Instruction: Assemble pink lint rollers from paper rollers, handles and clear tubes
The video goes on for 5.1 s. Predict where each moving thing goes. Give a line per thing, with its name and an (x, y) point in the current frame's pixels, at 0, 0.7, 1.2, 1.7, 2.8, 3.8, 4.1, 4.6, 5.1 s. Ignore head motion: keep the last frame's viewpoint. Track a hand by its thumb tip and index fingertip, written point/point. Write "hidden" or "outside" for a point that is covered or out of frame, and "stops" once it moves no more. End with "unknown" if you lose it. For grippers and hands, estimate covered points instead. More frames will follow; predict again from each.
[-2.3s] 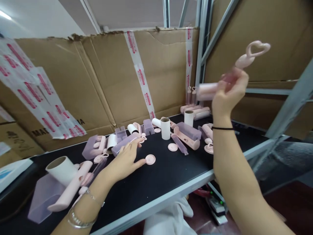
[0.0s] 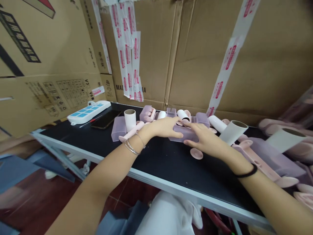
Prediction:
translucent purple roller cover: (184, 134) (183, 127) (182, 133) (175, 129) stops
white paper roll: (232, 133) (232, 133) (232, 133) (232, 133) (232, 131) (199, 139) (200, 141) (201, 139) (202, 140)
round pink end cap: (232, 157) (232, 157) (232, 157) (232, 157) (232, 157) (232, 157) (232, 157) (229, 156) (229, 124)
left hand: (181, 136)/(181, 122) (144, 114)/(134, 107) (138, 119)/(128, 118) unknown
right hand: (185, 141)/(182, 124) (183, 138)/(185, 122) (183, 138)/(185, 122) (295, 103)/(310, 107) (230, 129)/(240, 116) (203, 141)/(197, 127) (199, 145)/(195, 129) (222, 162)/(234, 153) (224, 117)/(214, 120)

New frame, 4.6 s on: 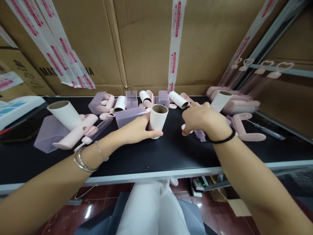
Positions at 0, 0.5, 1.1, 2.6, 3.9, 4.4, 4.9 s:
white paper roll: (157, 119) (158, 121) (156, 125) (148, 122) stops
round pink end cap: (184, 128) (177, 98) (156, 110) (152, 107) stops
pink U-shaped roller bracket: hidden hidden hidden (200, 127) (134, 97) (126, 94) (127, 91)
clear purple tube handle with heart loop: (200, 134) (200, 134) hidden hidden hidden (175, 112) (160, 108)
left hand: (163, 133)/(159, 118) (164, 135)/(160, 119) (166, 138)/(162, 131) (136, 152)/(130, 154) (130, 89)/(149, 96) (143, 99)/(143, 98) (130, 89)/(138, 92)
right hand: (180, 135)/(188, 124) (171, 90)/(165, 96) (152, 111)/(149, 120) (182, 120)/(185, 120) unknown

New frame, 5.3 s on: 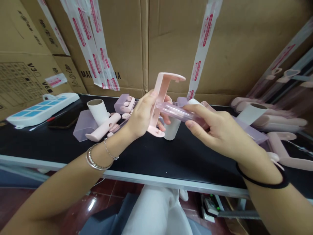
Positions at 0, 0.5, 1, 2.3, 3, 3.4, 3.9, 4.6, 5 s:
pink U-shaped roller bracket: (159, 102) (162, 104) (165, 104) (153, 84) (153, 85) (147, 82) (142, 81) (145, 84) (145, 82)
clear purple tube handle with heart loop: (182, 114) (183, 117) (176, 120) (172, 99) (166, 96) (168, 99) (164, 98) (166, 102) (169, 102)
left hand: (160, 87)/(170, 101) (162, 87)/(173, 102) (164, 93)/(171, 104) (156, 114)/(160, 111) (153, 117)/(158, 116) (157, 112)/(158, 112) (160, 106)/(155, 104) (157, 110)/(155, 111) (156, 109)/(155, 108)
right hand: (186, 124)/(179, 113) (192, 128)/(184, 121) (188, 132)/(182, 119) (184, 110)/(181, 104) (198, 113)/(184, 111) (183, 111)/(180, 111) (180, 111)/(179, 113) (173, 110)/(176, 115) (174, 113)/(173, 107)

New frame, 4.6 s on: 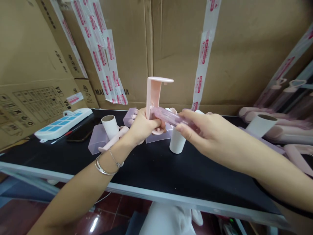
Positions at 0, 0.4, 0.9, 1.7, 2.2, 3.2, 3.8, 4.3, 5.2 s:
pink U-shaped roller bracket: (153, 103) (153, 101) (155, 103) (152, 105) (156, 106) (159, 109) (163, 111) (161, 111) (158, 108)
clear purple tube handle with heart loop: (173, 118) (175, 119) (173, 118) (167, 118) (168, 116) (168, 117) (169, 119) (168, 120) (166, 116)
left hand: (164, 125)/(163, 126) (163, 124)/(162, 124) (164, 127)/(164, 125) (162, 124)/(158, 123) (164, 130)/(161, 127) (164, 133)/(164, 133) (166, 136)/(167, 135) (163, 135)/(167, 134) (165, 130)/(164, 131)
right hand: (180, 126)/(182, 130) (180, 129)/(179, 123) (179, 128)/(177, 119) (178, 127)/(184, 136) (196, 134)/(182, 132) (202, 130)/(187, 128) (201, 131)/(184, 123) (195, 130)/(181, 122) (191, 127)/(179, 121)

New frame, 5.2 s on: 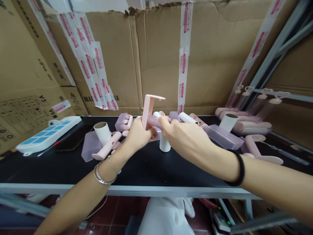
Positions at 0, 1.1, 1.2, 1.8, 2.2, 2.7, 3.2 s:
pink U-shaped roller bracket: (147, 115) (177, 129) (188, 125) (176, 133) (185, 143) (186, 146) (202, 135)
clear purple tube handle with heart loop: (154, 121) (190, 124) (189, 127) (186, 142) (188, 146) (191, 150) (195, 155)
right hand: (174, 128)/(165, 124) (187, 130)/(182, 123) (189, 128)/(185, 120) (181, 141)/(180, 138) (183, 147)/(189, 154) (178, 155)/(186, 160) (207, 125)/(202, 136)

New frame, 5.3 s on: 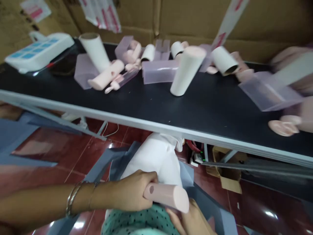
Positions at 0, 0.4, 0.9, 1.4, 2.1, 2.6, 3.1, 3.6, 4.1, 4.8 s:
pink U-shaped roller bracket: (164, 195) (159, 197) (154, 202) (154, 192) (148, 192) (154, 199) (156, 207) (161, 210) (163, 160) (159, 163)
clear purple tube handle with heart loop: hidden (168, 213) (158, 221) (157, 211) (155, 208) (149, 212) (153, 222) (155, 222) (171, 177) (173, 176)
left hand: (145, 204)/(149, 196) (144, 213)/(140, 206) unknown
right hand: (171, 208)/(166, 199) (167, 210)/(164, 209) (157, 227)/(158, 210) (154, 215)/(157, 205) (157, 217)/(154, 200) (145, 217)/(142, 204) (163, 207)/(155, 202) (166, 211)/(160, 209) (170, 187)/(167, 178) (177, 187)/(177, 176)

